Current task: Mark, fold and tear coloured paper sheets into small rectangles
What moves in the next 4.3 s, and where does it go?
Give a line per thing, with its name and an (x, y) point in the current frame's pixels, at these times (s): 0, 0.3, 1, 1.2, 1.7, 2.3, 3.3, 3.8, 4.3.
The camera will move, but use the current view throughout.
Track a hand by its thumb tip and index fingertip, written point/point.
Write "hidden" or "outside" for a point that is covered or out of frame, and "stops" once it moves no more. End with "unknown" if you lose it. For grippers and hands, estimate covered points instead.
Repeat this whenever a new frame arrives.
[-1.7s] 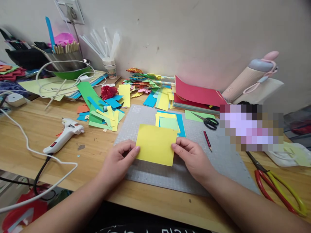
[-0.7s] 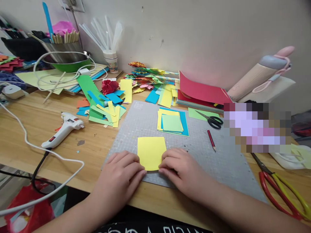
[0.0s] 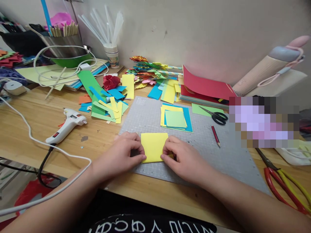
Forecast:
left hand: (146, 156)/(143, 158) (146, 161)/(143, 162) (146, 160)/(141, 163) (146, 160)/(141, 162) (144, 158)/(141, 162) (141, 162)/(146, 166) (138, 167)/(143, 169) stops
right hand: (164, 155)/(166, 158) (164, 159)/(166, 163) (163, 159)/(167, 163) (162, 158)/(166, 162) (162, 157)/(165, 161) (163, 157)/(166, 161) (157, 191)/(150, 184) (160, 182)/(149, 172) (181, 178)/(171, 169)

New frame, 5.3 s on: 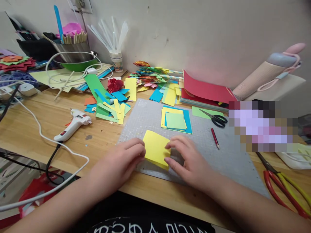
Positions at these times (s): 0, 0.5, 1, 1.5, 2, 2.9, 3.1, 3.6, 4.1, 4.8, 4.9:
yellow paper sheet: (156, 149) (160, 155) (163, 177) (169, 186) (168, 186) (163, 166) (162, 166) (160, 175) (162, 180) stops
left hand: (143, 156)/(143, 162) (151, 146)/(151, 143) (167, 156)/(165, 161) (171, 161)/(169, 167) (169, 164)/(168, 170) (157, 156)/(155, 146) (151, 153)/(152, 144) (155, 156)/(155, 150) (161, 157)/(156, 163) (165, 156)/(161, 162) (166, 157)/(161, 163)
right hand: (167, 158)/(167, 152) (171, 148)/(175, 142) (169, 156)/(170, 164) (169, 166)/(176, 177) (169, 171)/(174, 181) (179, 147)/(180, 158) (177, 148)/(178, 159) (167, 159)/(164, 161) (164, 161)/(164, 164) (166, 160)/(168, 169) (166, 160)/(169, 170)

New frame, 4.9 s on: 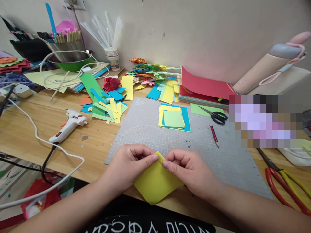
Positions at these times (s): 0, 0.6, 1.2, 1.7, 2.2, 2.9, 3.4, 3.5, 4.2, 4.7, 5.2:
yellow paper sheet: (157, 179) (159, 191) (162, 196) (162, 188) (160, 173) (149, 157) (157, 159) (160, 161) (165, 171) (166, 184) (167, 173)
left hand: (161, 157)/(157, 164) (166, 165)/(160, 173) (171, 167)/(163, 177) (168, 159)/(160, 164) (161, 151)/(155, 156) (148, 136)/(141, 142) (146, 143)/(140, 151) (149, 146)/(142, 152) (157, 154)/(156, 155) (154, 167)/(153, 171) (142, 146)/(140, 150)
right hand: (161, 161)/(165, 171) (164, 163)/(172, 175) (165, 161)/(173, 172) (165, 159)/(171, 168) (169, 155)/(170, 159) (175, 152)/(173, 154) (166, 145)/(168, 151) (164, 148)/(165, 151) (163, 158)/(169, 165) (161, 167)/(167, 174) (165, 157)/(171, 164)

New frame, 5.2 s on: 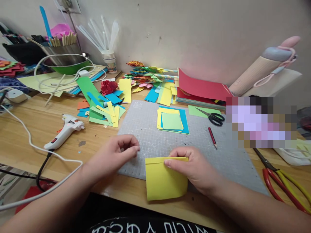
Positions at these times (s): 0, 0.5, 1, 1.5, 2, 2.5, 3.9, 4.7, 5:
yellow paper sheet: (166, 179) (157, 177) (154, 188) (141, 174) (168, 181) (169, 185) (172, 141) (164, 165) (168, 169)
left hand: (141, 152)/(139, 155) (160, 158)/(158, 163) (157, 167)/(154, 173) (136, 152)/(129, 159) (152, 163)/(147, 167) (155, 173)/(152, 175) (153, 148)/(148, 140) (155, 149)/(151, 153) (171, 146)/(163, 147)
right hand: (164, 162)/(170, 169) (166, 160)/(166, 163) (173, 170)/(173, 175) (170, 154)/(169, 156) (168, 146)/(168, 157) (165, 150)/(167, 161) (166, 151)/(163, 158) (172, 139)/(168, 137) (168, 148)/(169, 155)

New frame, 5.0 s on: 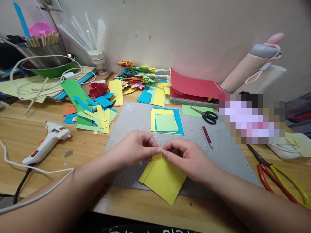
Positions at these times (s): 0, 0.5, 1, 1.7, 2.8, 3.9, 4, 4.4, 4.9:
yellow paper sheet: (163, 176) (163, 177) (162, 181) (159, 169) (151, 153) (152, 168) (153, 173) (154, 168) (160, 160)
left hand: (165, 151)/(157, 152) (161, 154)/(158, 159) (160, 159)/(156, 163) (161, 153)/(155, 157) (154, 137)/(151, 143) (158, 145)/(151, 154) (160, 149)/(153, 156) (157, 149)/(161, 144) (150, 134)/(147, 142)
right hand: (162, 153)/(164, 160) (162, 156)/(164, 163) (161, 160)/(164, 167) (161, 147)/(164, 158) (165, 143)/(166, 150) (159, 154)/(163, 161) (158, 154)/(162, 162) (159, 149)/(161, 157) (172, 137)/(164, 141)

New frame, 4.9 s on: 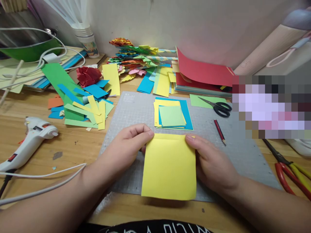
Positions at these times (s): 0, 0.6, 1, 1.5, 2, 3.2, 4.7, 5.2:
yellow paper sheet: (170, 166) (163, 150) (164, 164) (163, 162) (164, 161) (164, 182) (157, 145) (169, 162)
left hand: (156, 133)/(152, 143) (152, 128)/(150, 130) (158, 143)/(167, 145) (156, 140)/(166, 139) (163, 146)/(167, 141) (162, 162)/(163, 163) (151, 131)/(146, 136) (177, 176)/(171, 159)
right hand: (183, 136)/(174, 141) (183, 142)/(181, 143) (172, 153)/(161, 151) (171, 153)/(160, 154) (171, 151)/(161, 149) (169, 163)/(171, 173) (186, 139)/(189, 154) (171, 150)/(166, 159)

